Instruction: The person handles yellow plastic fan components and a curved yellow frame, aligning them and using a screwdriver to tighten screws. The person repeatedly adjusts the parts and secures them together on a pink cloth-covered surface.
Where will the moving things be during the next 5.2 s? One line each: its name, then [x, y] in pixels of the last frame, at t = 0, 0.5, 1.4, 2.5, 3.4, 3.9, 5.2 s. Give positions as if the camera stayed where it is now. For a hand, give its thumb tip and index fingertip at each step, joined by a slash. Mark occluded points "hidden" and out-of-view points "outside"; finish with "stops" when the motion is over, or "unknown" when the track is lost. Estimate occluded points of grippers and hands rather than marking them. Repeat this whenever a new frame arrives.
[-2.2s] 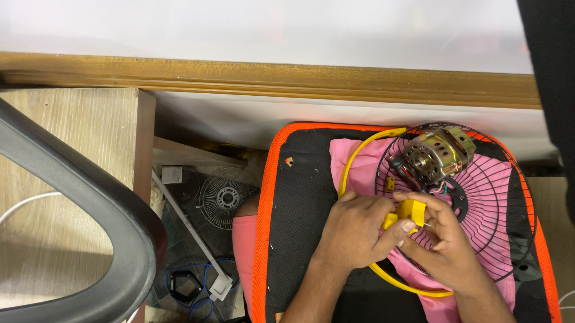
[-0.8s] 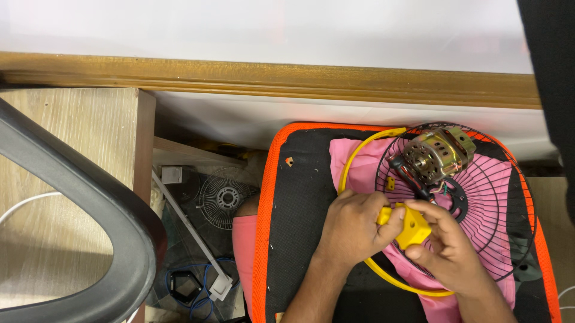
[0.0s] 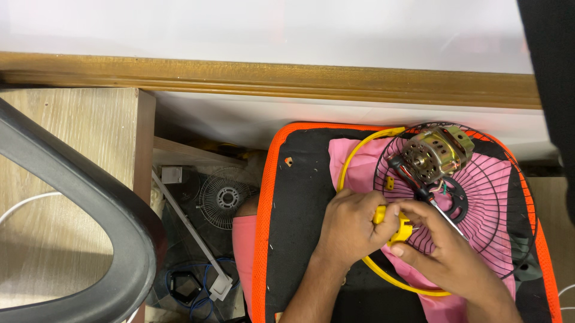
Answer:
yellow plastic bracket housing: [402, 229] [402, 230] [404, 213] [412, 223] [408, 226] [409, 221] [413, 223]
left hand: [396, 207]/[381, 212] [401, 209]/[383, 212] [406, 217]/[390, 213] [407, 219]/[387, 212] [403, 222]/[391, 205] [406, 228]/[385, 213] [408, 230]/[388, 213]
right hand: [397, 249]/[399, 206] [404, 244]/[399, 209] [399, 243]/[405, 197] [428, 249]/[420, 233] [409, 243]/[401, 207] [398, 244]/[405, 211] [410, 250]/[416, 217]

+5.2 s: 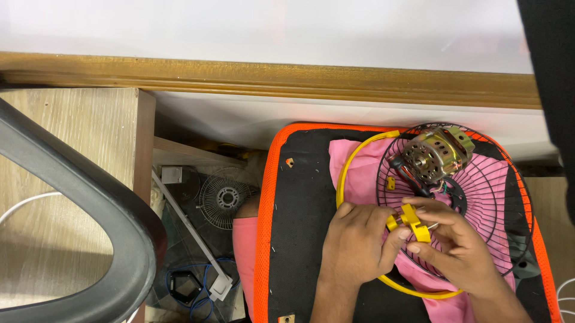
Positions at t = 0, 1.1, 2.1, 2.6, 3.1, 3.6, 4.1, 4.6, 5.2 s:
yellow plastic bracket housing: [415, 223] [423, 225] [462, 205] [484, 200] [438, 219] [408, 234] [399, 240] [398, 246] [404, 249]
small yellow knob: [392, 222] [390, 221] [364, 158] stops
curved yellow plastic frame: [340, 201] [340, 201] [340, 201] [344, 181] [343, 222] [331, 219] [339, 229] [378, 224] [397, 236]
left hand: [411, 230]/[391, 213] [386, 230]/[392, 209] [374, 221]/[372, 197] [357, 219]/[347, 185] [349, 226]/[335, 186] [340, 229]/[322, 185] [344, 249]/[342, 188] [388, 235]/[377, 195] [406, 244]/[398, 205]
right hand: [412, 250]/[418, 216] [422, 249]/[421, 219] [461, 220]/[463, 202] [491, 214]/[489, 206] [434, 245]/[439, 225] [408, 260]/[405, 242] [406, 259]/[404, 224] [399, 265]/[398, 229] [406, 265]/[407, 231]

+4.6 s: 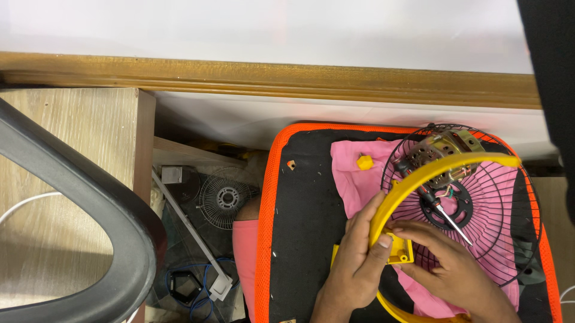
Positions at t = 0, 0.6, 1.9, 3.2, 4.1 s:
yellow plastic bracket housing: [398, 249] [404, 251] [427, 246] [420, 241] [416, 243]
curved yellow plastic frame: [376, 229] [395, 241] [315, 246] [270, 247] [302, 240]
left hand: [387, 238]/[377, 197] [406, 247]/[398, 207] [298, 219]/[320, 217] [258, 232]/[276, 243] [285, 250]/[332, 217]
right hand: [399, 267]/[398, 231] [406, 267]/[407, 233] [429, 270]/[432, 227] [423, 265]/[427, 224] [419, 266]/[422, 225]

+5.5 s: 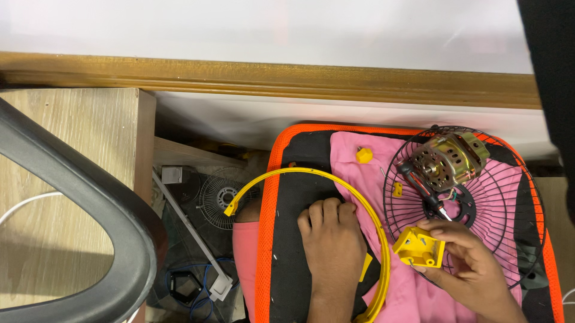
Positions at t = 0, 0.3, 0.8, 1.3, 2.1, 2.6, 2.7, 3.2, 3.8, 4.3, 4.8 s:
yellow plastic bracket housing: [419, 248] [422, 246] [430, 236] [425, 227] [418, 241] [417, 243] [418, 242] [408, 230] [409, 230] [417, 230] [419, 232]
left hand: [351, 218]/[348, 206] [353, 220]/[351, 213] [335, 214]/[341, 201] [390, 232]/[400, 222] [410, 246]/[419, 240] [414, 248]/[424, 245] [413, 248]/[424, 245] [405, 234]/[414, 228] [408, 235]/[414, 231] [422, 248]/[408, 210] [415, 249]/[416, 218]
right hand: [423, 272]/[433, 236] [425, 269]/[438, 232] [428, 261]/[442, 221] [433, 234]/[416, 220] [424, 253]/[411, 241] [421, 252]/[414, 248] [421, 250]/[412, 246] [418, 236]/[407, 214] [418, 240]/[417, 229] [438, 231]/[435, 220] [440, 236]/[442, 227]

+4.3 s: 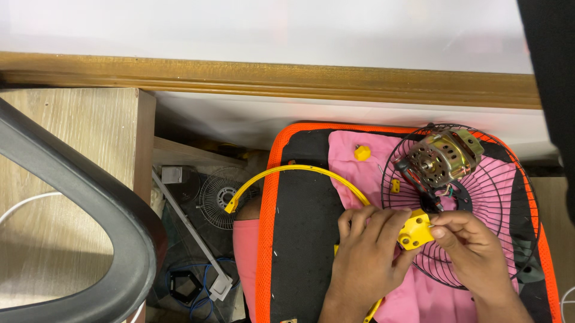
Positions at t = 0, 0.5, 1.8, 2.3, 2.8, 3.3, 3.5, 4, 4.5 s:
yellow plastic bracket housing: [415, 230] [417, 231] [418, 233] [412, 229] [413, 230] [414, 232] [415, 232] [419, 238] [423, 244]
left hand: [420, 248]/[406, 209] [413, 248]/[414, 217] [413, 252]/[417, 218] [414, 247]/[407, 211] [415, 248]/[408, 212] [416, 249]/[408, 213] [415, 249]/[408, 213] [416, 256]/[417, 221] [421, 260]/[424, 227]
right hand: [436, 230]/[432, 219] [438, 235]/[440, 226] [453, 229]/[442, 227] [424, 248]/[422, 227] [420, 247]/[421, 226] [423, 244]/[425, 229] [427, 242]/[429, 229] [443, 243]/[446, 228] [440, 244]/[445, 230]

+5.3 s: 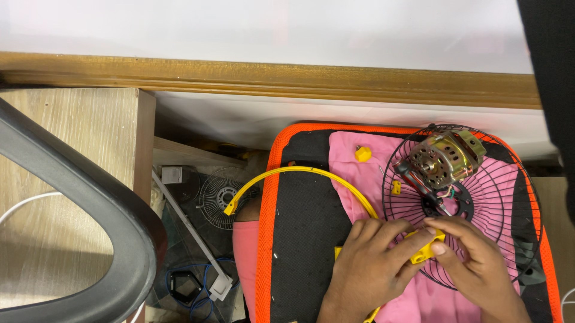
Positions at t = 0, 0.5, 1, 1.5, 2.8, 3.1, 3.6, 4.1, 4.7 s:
yellow plastic bracket housing: [428, 246] [432, 241] [436, 248] [438, 263] [460, 269] [464, 267] [444, 252] [435, 254] [430, 253]
curved yellow plastic frame: [367, 205] [367, 205] [369, 211] [352, 209] [448, 280] [456, 287] [430, 270] [408, 232] [406, 231]
left hand: [425, 260]/[431, 231] [361, 226]/[358, 213] [397, 265]/[371, 240] [371, 256]/[367, 233] [427, 272]/[434, 258] [433, 279]/[438, 269] [419, 264]/[418, 250] [408, 248]/[406, 241] [412, 254]/[405, 232]
right hand: [438, 246]/[435, 223] [445, 248]/[440, 229] [453, 251]/[443, 231] [456, 268]/[452, 249] [476, 265]/[460, 249] [480, 263]/[464, 249] [460, 262]/[448, 241] [445, 274]/[432, 234] [432, 276]/[432, 235]

